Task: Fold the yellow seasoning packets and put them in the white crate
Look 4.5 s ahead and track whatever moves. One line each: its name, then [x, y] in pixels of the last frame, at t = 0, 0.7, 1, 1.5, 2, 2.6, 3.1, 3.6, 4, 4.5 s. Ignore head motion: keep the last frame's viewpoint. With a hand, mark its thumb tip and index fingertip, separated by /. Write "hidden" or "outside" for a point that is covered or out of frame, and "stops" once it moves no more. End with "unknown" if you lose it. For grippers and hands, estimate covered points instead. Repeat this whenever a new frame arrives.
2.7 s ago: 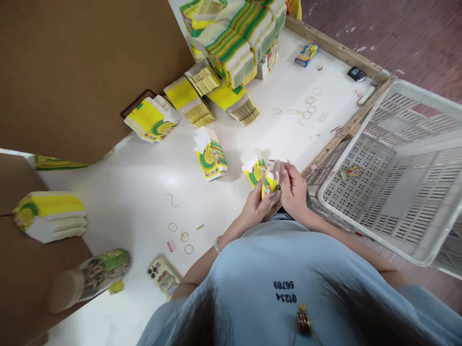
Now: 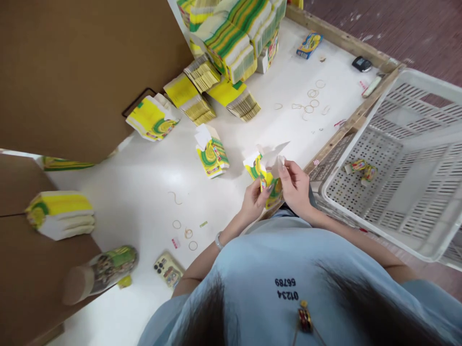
yellow and green seasoning box: [272, 184] [282, 210] [283, 212] [283, 210] hidden hidden hidden hidden hidden hidden
yellow and green seasoning box: [255, 166] [255, 166] [255, 166] [255, 166] [258, 164] [273, 165] [286, 167] [274, 194] [277, 208] [280, 206]
left hand: [271, 188]/[276, 174] [272, 198]/[279, 190] [269, 196]/[279, 193] [271, 195]/[275, 184] [250, 143]/[245, 148] [248, 160]/[249, 174] [279, 199]/[264, 158] [264, 193]/[249, 170] [262, 194]/[265, 176] [271, 197]/[275, 184]
right hand: [277, 168]/[273, 170] [283, 190]/[281, 194] [288, 217]/[280, 199] [285, 206]/[274, 193] [343, 165]/[357, 142] [259, 169]/[260, 157] [276, 166]/[265, 156] [276, 183]/[278, 175] [284, 189]/[277, 184] [277, 207]/[272, 189]

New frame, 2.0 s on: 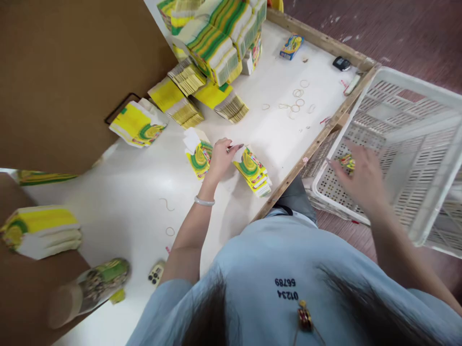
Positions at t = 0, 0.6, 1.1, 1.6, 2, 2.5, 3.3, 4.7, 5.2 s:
yellow and green seasoning box: [249, 165] [260, 166] [272, 167] [264, 195] [267, 208] [270, 206] [273, 208] hidden hidden
yellow and green seasoning box: hidden hidden hidden [246, 165] [246, 165] [246, 165] [246, 165] [251, 168] [264, 177]
left hand: [241, 145]/[236, 150] [237, 162]/[240, 176] [270, 199]/[254, 160] [256, 194]/[240, 172] [254, 195]/[256, 177] [263, 198]/[266, 185] [265, 199]/[269, 187] [236, 155]/[239, 159] [265, 195]/[253, 165]
right hand: [330, 162]/[341, 140] [250, 171]/[250, 159] [266, 167]/[254, 157] [267, 183]/[268, 175] [275, 189]/[269, 185] [270, 207]/[263, 190] [273, 211]/[264, 190] [246, 169]/[250, 146] [261, 169]/[253, 158]

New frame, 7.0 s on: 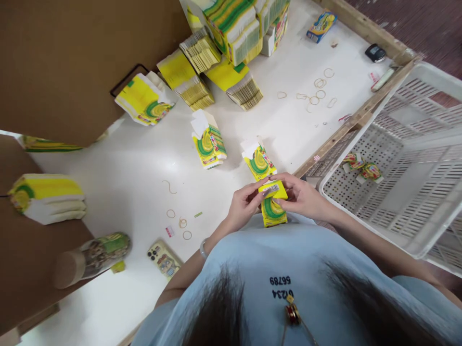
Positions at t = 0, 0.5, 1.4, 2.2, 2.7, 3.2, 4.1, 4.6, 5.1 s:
yellow and green seasoning box: [273, 204] [346, 169] hidden hidden hidden hidden hidden hidden hidden
yellow and green seasoning box: [258, 161] [258, 161] [273, 171] [270, 207] [276, 209] [278, 205] [327, 177] hidden hidden
yellow and green seasoning box: hidden hidden hidden [261, 163] [261, 163] [261, 163] [261, 163] [258, 159] [278, 169]
left hand: [266, 193]/[270, 180] [252, 144]/[241, 131] [280, 196]/[269, 152] [266, 199]/[267, 189] [266, 192]/[274, 180] [272, 194]/[273, 188] [254, 150]/[242, 134] [249, 140]/[254, 139] [283, 198]/[280, 161]
right hand: [273, 203]/[265, 184] [341, 160]/[348, 148] [277, 164]/[267, 153] [271, 189]/[264, 179] [280, 193]/[276, 183] [276, 205]/[269, 184] [327, 168]/[320, 161] [268, 161]/[277, 135] [280, 165]/[272, 153]

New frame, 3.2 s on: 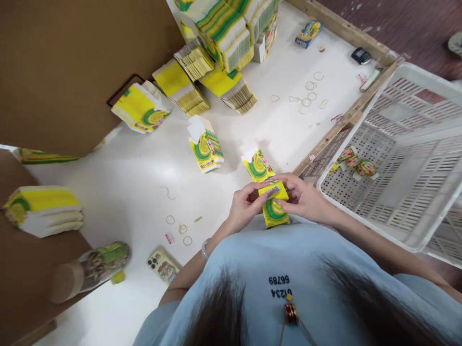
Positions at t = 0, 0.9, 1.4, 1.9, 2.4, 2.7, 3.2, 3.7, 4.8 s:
yellow and green seasoning box: [274, 204] [321, 174] hidden hidden hidden hidden hidden hidden hidden
yellow and green seasoning box: [258, 164] [258, 164] [255, 161] [275, 170] [269, 197] [271, 204] [271, 206] [269, 204] hidden
left hand: [270, 195]/[271, 188] [250, 152]/[238, 138] [245, 143]/[250, 142] [281, 198]/[276, 162] [263, 194]/[253, 172] [269, 203]/[266, 185] [254, 191]/[269, 187] [257, 191]/[264, 175] [258, 179]/[249, 145]
right hand: [275, 205]/[267, 184] [323, 166]/[315, 160] [265, 162]/[272, 137] [276, 165]/[268, 154] [275, 184]/[276, 176] [276, 189]/[268, 182] [275, 210]/[268, 195] [272, 204]/[261, 192] [263, 163]/[259, 152]

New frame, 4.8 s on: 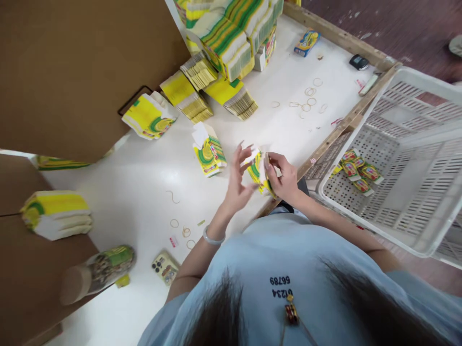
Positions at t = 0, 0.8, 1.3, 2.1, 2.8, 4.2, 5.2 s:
yellow and green seasoning box: [261, 170] [271, 201] [276, 207] [289, 199] hidden hidden hidden
yellow and green seasoning box: hidden [257, 164] [257, 164] [257, 164] [263, 163] [275, 205] [277, 204]
left hand: [260, 182]/[251, 150] [263, 201]/[255, 176] [263, 194]/[264, 174] [261, 175]/[262, 158] [247, 151]/[250, 160] [271, 203]/[270, 189] [267, 196]/[272, 187]
right hand: [265, 167]/[261, 156] [276, 189]/[273, 182] [280, 197]/[275, 189] [301, 184]/[289, 179] [257, 165]/[260, 142] [278, 191]/[271, 184] [278, 206]/[270, 184]

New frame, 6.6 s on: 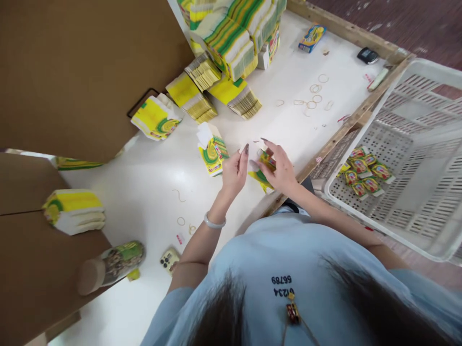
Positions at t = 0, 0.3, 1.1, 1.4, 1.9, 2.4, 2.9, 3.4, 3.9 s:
yellow and green seasoning box: [263, 161] [271, 167] [275, 201] [277, 203] [279, 204] [302, 191] hidden hidden hidden
yellow and green seasoning box: hidden hidden [261, 161] [261, 161] [261, 161] [261, 161] [261, 161] [273, 171] [274, 188]
left hand: [247, 151]/[248, 165] [278, 191]/[259, 150] [272, 201]/[265, 181] [267, 194]/[269, 183] [273, 192]/[276, 182] [260, 165]/[258, 151] [252, 141]/[253, 140] [283, 203]/[268, 155] [266, 184]/[261, 165]
right hand: [258, 163]/[261, 142] [276, 165]/[268, 152] [278, 187]/[273, 178] [281, 186]/[276, 185] [278, 201]/[272, 185] [312, 177]/[303, 172] [298, 164]/[309, 135] [282, 170]/[273, 159] [279, 172]/[286, 167]

